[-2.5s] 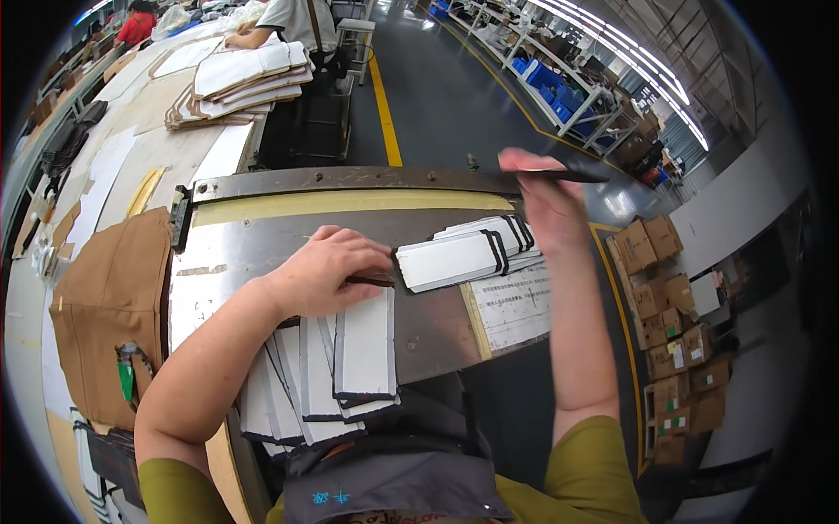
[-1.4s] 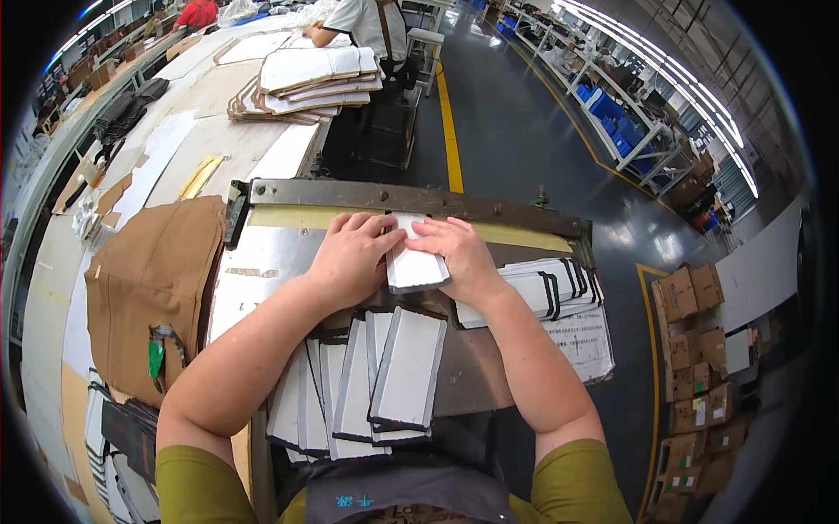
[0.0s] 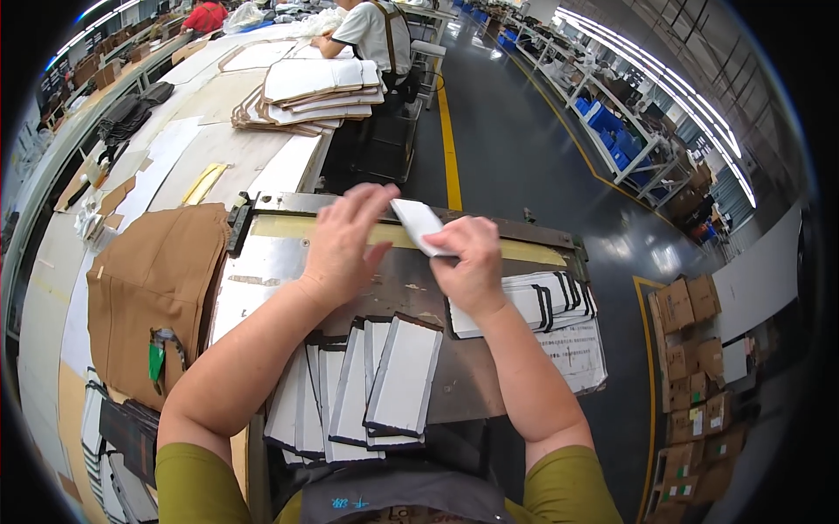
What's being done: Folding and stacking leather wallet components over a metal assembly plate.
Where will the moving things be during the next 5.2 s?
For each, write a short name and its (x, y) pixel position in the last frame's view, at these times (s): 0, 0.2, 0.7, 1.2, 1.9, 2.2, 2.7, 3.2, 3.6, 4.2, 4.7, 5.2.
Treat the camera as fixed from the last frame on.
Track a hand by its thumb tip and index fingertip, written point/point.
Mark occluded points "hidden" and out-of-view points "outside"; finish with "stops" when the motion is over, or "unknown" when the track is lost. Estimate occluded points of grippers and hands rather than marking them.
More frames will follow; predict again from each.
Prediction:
white-backed dark wallet panel: (422, 227) (405, 244) (407, 249) (409, 255) (407, 261) (419, 276) (410, 386) (377, 376) stops
white-backed dark wallet panel: (514, 305) (514, 305) (514, 305) (514, 305) (514, 305) (514, 305) (507, 334) (531, 360) (534, 364) (576, 299) (460, 237) (415, 268)
white-backed dark wallet panel: hidden hidden hidden hidden hidden hidden hidden hidden hidden (529, 346) (496, 354) (496, 354)
left hand: (378, 235)/(376, 182) (379, 266)/(402, 247) (375, 266)/(401, 255) (367, 262)/(405, 253) (366, 263)/(398, 260) (384, 265)/(415, 255) (388, 392)/(421, 362) (430, 364)/(469, 340) (432, 359)/(462, 339) (477, 369)/(497, 355) (401, 242)/(409, 204) (379, 266)/(399, 241)
right hand: (439, 253)/(432, 244) (410, 280)/(402, 270) (411, 281)/(405, 242) (423, 270)/(406, 245) (422, 278)/(412, 242) (443, 277)/(440, 237) (472, 349)/(487, 301) (495, 362)/(489, 326) (508, 361)/(490, 328) (545, 289)/(537, 298) (439, 222)/(430, 206) (425, 271)/(412, 249)

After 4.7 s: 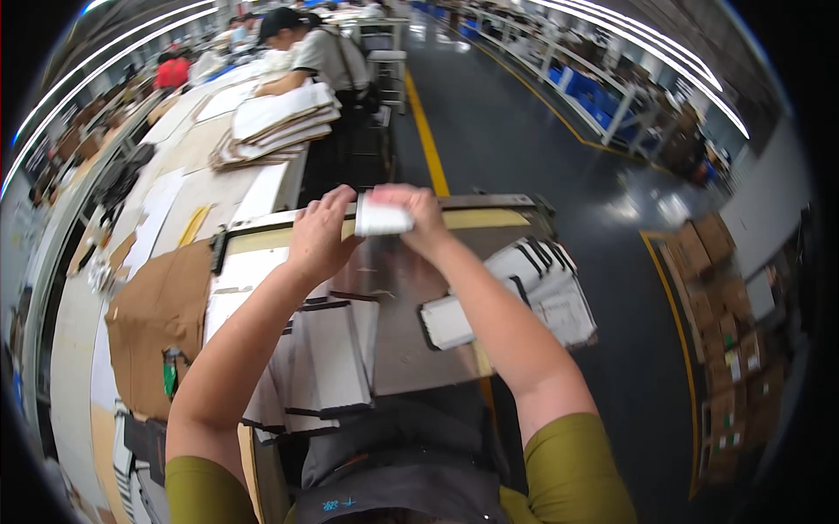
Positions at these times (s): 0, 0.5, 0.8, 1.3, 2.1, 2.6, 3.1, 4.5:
white-backed dark wallet panel: (384, 215) (373, 258) (375, 262) (370, 268) (374, 198) (367, 245) (371, 253) (373, 354)
left hand: (354, 236)/(353, 200) (340, 262)/(353, 236) (342, 264)/(354, 239) (337, 268)/(352, 242) (331, 236)/(312, 191) (344, 267)/(365, 253) (341, 263)/(360, 244) (349, 327)/(372, 326)
right hand: (384, 210)/(371, 197) (382, 258)/(366, 241) (381, 260)/(363, 241) (378, 259)/(362, 244) (400, 215)/(403, 205) (381, 275)/(362, 241) (382, 265)/(362, 242) (489, 324)/(445, 295)

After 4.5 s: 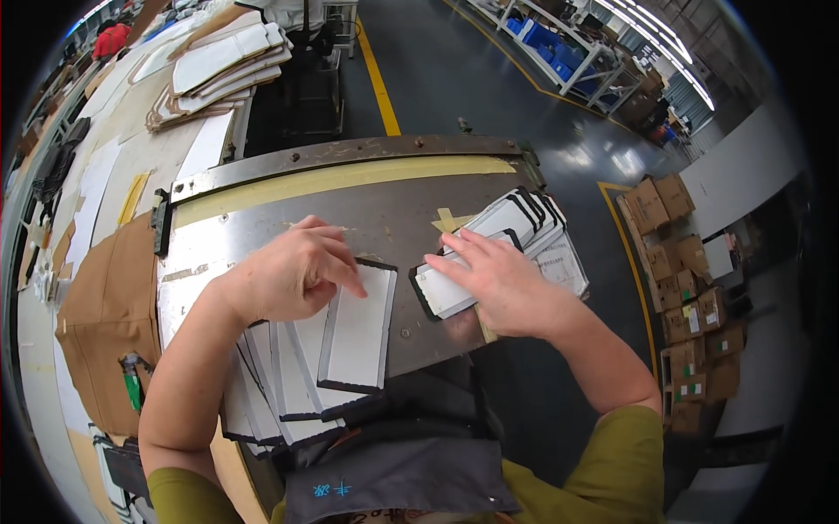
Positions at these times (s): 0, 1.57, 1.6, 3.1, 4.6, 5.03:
white-backed dark wallet panel: (461, 278) (348, 207) (348, 206) (327, 191) (343, 218) (349, 220)
left hand: (332, 300)/(359, 297) (317, 225)/(329, 191) (317, 226)/(328, 191) (313, 234)/(339, 198) (311, 232)/(332, 211) (308, 232)/(341, 215)
right hand: (486, 284)/(438, 254) (358, 219)/(336, 198) (358, 219)/(335, 198) (353, 230)/(342, 219) (354, 230)/(342, 195) (400, 215)/(387, 166)

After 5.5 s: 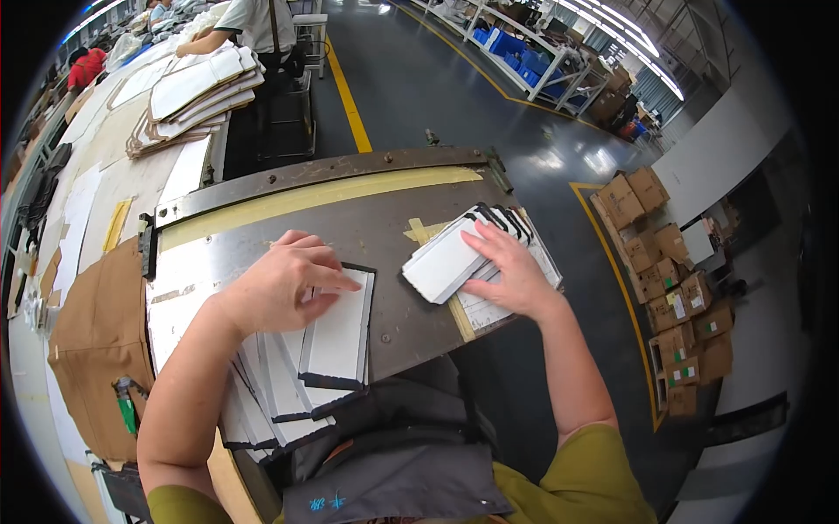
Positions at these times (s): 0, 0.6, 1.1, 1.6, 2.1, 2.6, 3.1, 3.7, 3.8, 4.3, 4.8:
white-backed dark wallet panel: (448, 259) (458, 224) (516, 100) (325, 221) (324, 226) (326, 231) (321, 237) (310, 174) (303, 182) (311, 210) (317, 215)
white-backed dark wallet panel: hidden (432, 276) (447, 256) (428, 280) stops
left hand: (319, 296)/(347, 299) (352, 310)/(370, 298) (401, 295)/(400, 265) (295, 237)/(305, 216) (297, 243)/(304, 208) (297, 248)/(307, 211) (296, 250)/(309, 220) (292, 223)/(293, 155) (288, 218)/(283, 148) (286, 234)/(302, 220) (292, 230)/(304, 217)
right hand: (465, 291)/(468, 236) (466, 230)/(464, 251) (503, 95)/(512, 100) (344, 226)/(325, 207) (338, 227)/(315, 213) (340, 225)/(320, 213) (350, 227)/(333, 202) (340, 212)/(331, 205) (337, 217)/(325, 212) (336, 236)/(307, 204) (339, 226)/(315, 206)

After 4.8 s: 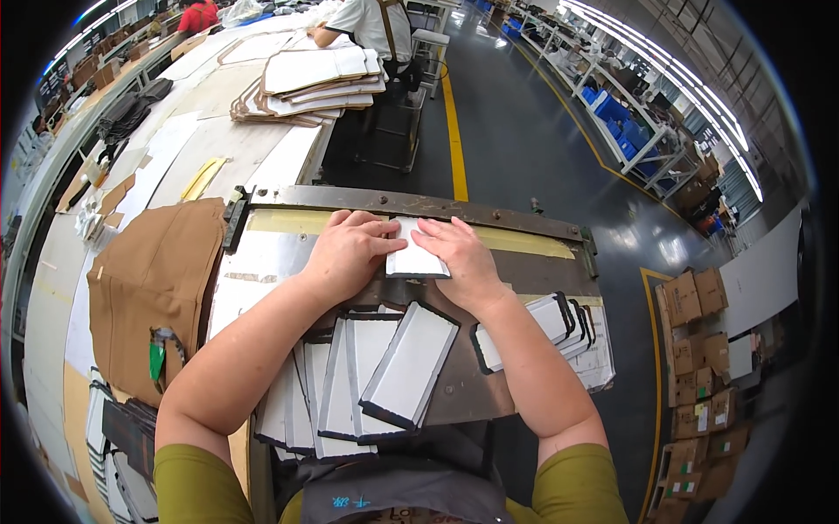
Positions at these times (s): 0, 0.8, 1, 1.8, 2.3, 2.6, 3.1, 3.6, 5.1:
white-backed dark wallet panel: (416, 249) (416, 266) (422, 275) (425, 379) stops
white-backed dark wallet panel: (535, 324) (535, 324) (535, 324) (491, 294) (480, 306) (557, 263) (424, 262) (425, 261) (437, 204)
white-backed dark wallet panel: hidden hidden hidden (494, 341) (469, 337) (490, 328) (473, 332) stops
left hand: (386, 253)/(401, 245) (377, 268)/(398, 257) (383, 264)/(410, 262) (431, 355)/(466, 329) (438, 334)/(466, 292) (436, 367)/(461, 346) (389, 272)/(409, 244) (392, 271)/(408, 237) (386, 241)/(387, 188)
right hand: (430, 264)/(414, 238) (434, 268)/(425, 239) (458, 264)/(451, 221) (500, 311)/(488, 303) (497, 316)/(478, 312) (564, 251)/(555, 270) (426, 269)/(411, 248) (430, 271)/(416, 249) (474, 221)/(480, 218)

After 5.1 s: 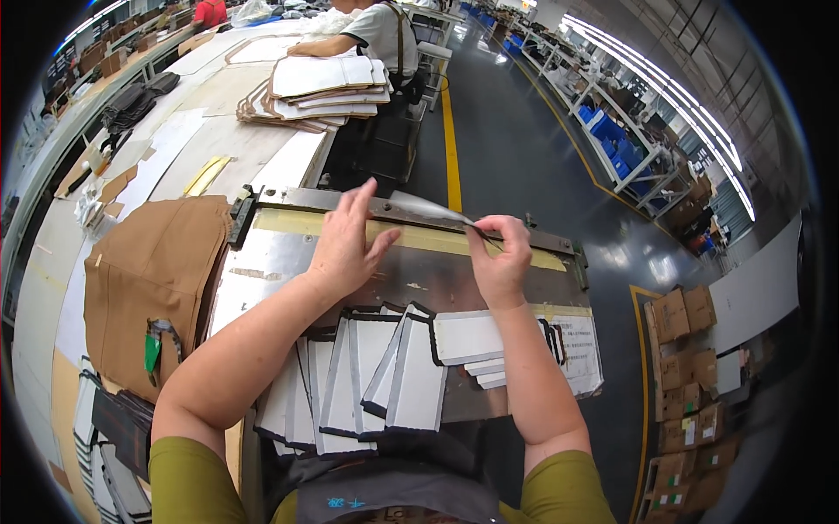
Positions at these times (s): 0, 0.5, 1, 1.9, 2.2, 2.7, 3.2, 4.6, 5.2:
white-backed dark wallet panel: (439, 212) (418, 248) (418, 258) (415, 274) (412, 300) (415, 373) stops
white-backed dark wallet panel: (469, 335) (469, 335) (469, 335) (469, 335) (469, 335) (473, 312) (584, 228) (422, 267) (411, 276)
left hand: (388, 246)/(392, 195) (389, 268)/(414, 255) (383, 262)/(410, 245) (380, 267)/(401, 258) (398, 283)/(425, 271) (383, 333)/(407, 340) (413, 339)/(424, 334) (386, 276)/(404, 244) (380, 274)/(401, 252)
right hand: (474, 231)/(479, 227) (426, 283)/(417, 261) (436, 276)/(420, 240) (433, 272)/(432, 248) (483, 289)/(473, 256) (501, 320)/(487, 289) (579, 228)/(576, 216) (431, 273)/(420, 251) (437, 271)/(428, 253)

